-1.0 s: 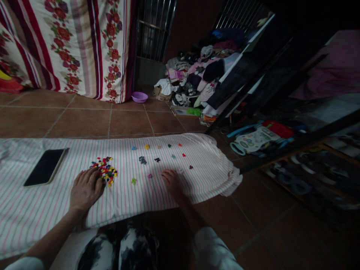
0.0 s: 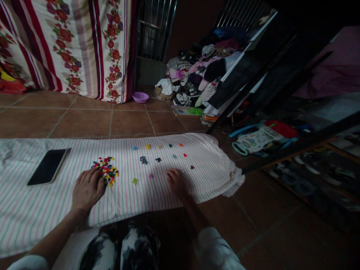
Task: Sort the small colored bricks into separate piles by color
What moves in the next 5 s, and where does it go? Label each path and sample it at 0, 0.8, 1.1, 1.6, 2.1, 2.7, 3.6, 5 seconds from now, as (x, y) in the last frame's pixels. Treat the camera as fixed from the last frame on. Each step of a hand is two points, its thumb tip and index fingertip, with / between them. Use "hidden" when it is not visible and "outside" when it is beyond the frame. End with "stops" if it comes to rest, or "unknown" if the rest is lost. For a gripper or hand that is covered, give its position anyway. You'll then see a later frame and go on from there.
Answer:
right hand: (169, 175)/(166, 173) (155, 178)/(150, 178) (157, 178)/(152, 178) (156, 177)/(152, 175) (150, 168)/(146, 163) (142, 163)/(144, 157) (137, 161)/(138, 160) (137, 184)/(135, 184)

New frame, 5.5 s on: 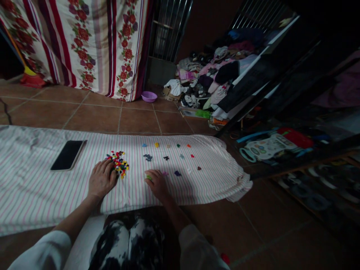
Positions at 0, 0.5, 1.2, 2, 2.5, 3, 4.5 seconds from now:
small yellow brick: hidden hidden hidden (128, 169) (144, 156) hidden (156, 145)
left hand: (114, 172)/(115, 164) (112, 173)/(115, 163) (94, 177)/(93, 171) (95, 177)/(95, 172) stops
right hand: (146, 178)/(144, 173) (156, 174)/(153, 168) (133, 172)/(129, 169) (130, 169)/(128, 166) (146, 157)/(144, 156) unknown

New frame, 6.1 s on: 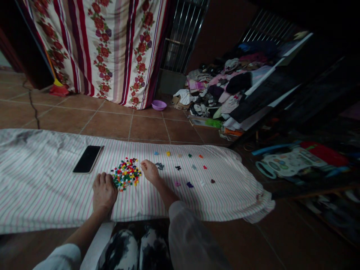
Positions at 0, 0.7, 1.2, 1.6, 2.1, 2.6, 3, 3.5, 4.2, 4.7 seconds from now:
small yellow brick: (141, 164) (170, 155) (171, 154) (170, 154) (169, 154) hidden hidden hidden hidden hidden
right hand: (142, 166)/(140, 165) (171, 156)/(169, 154) (174, 156)/(171, 154) (173, 156)/(170, 153) (173, 155)/(170, 153) (159, 154)/(154, 152) (140, 161)/(133, 157) (136, 165)/(133, 163) (132, 167)/(132, 165) (140, 166)/(137, 167)

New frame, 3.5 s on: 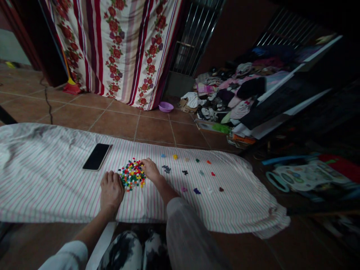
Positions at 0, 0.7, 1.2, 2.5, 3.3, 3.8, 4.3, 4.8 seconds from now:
small brown brick: hidden hidden (147, 167) (220, 187) (220, 189) (222, 192) (224, 195) (224, 195)
right hand: (143, 166)/(139, 164) (139, 168)/(139, 166) (147, 167)/(144, 168) (221, 189)/(217, 186) (221, 192)/(216, 187) (222, 191)/(220, 187) (207, 181)/(204, 176) (167, 170)/(162, 164)

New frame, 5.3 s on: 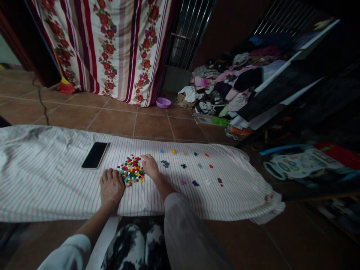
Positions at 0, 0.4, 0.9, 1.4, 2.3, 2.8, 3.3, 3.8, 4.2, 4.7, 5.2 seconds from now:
small brown brick: hidden hidden (144, 161) (157, 163) (223, 189) (221, 185) hidden hidden hidden hidden hidden
right hand: (143, 161)/(139, 157) (142, 161)/(138, 160) (145, 163)/(142, 161) (157, 163)/(154, 162) (226, 191)/(223, 189) (225, 187)/(223, 183) (226, 190)/(223, 183) unknown

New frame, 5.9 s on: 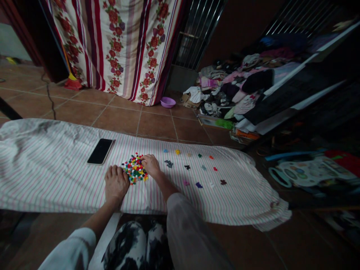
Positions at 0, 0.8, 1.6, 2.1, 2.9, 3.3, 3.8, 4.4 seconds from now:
small brown brick: hidden (144, 160) (190, 172) (224, 184) stops
right hand: (143, 161)/(140, 160) (143, 161)/(142, 162) (189, 174)/(187, 172) (225, 189)/(223, 185) (227, 187)/(224, 182) (225, 187)/(224, 183) (224, 185)/(224, 183) (190, 177)/(185, 173)

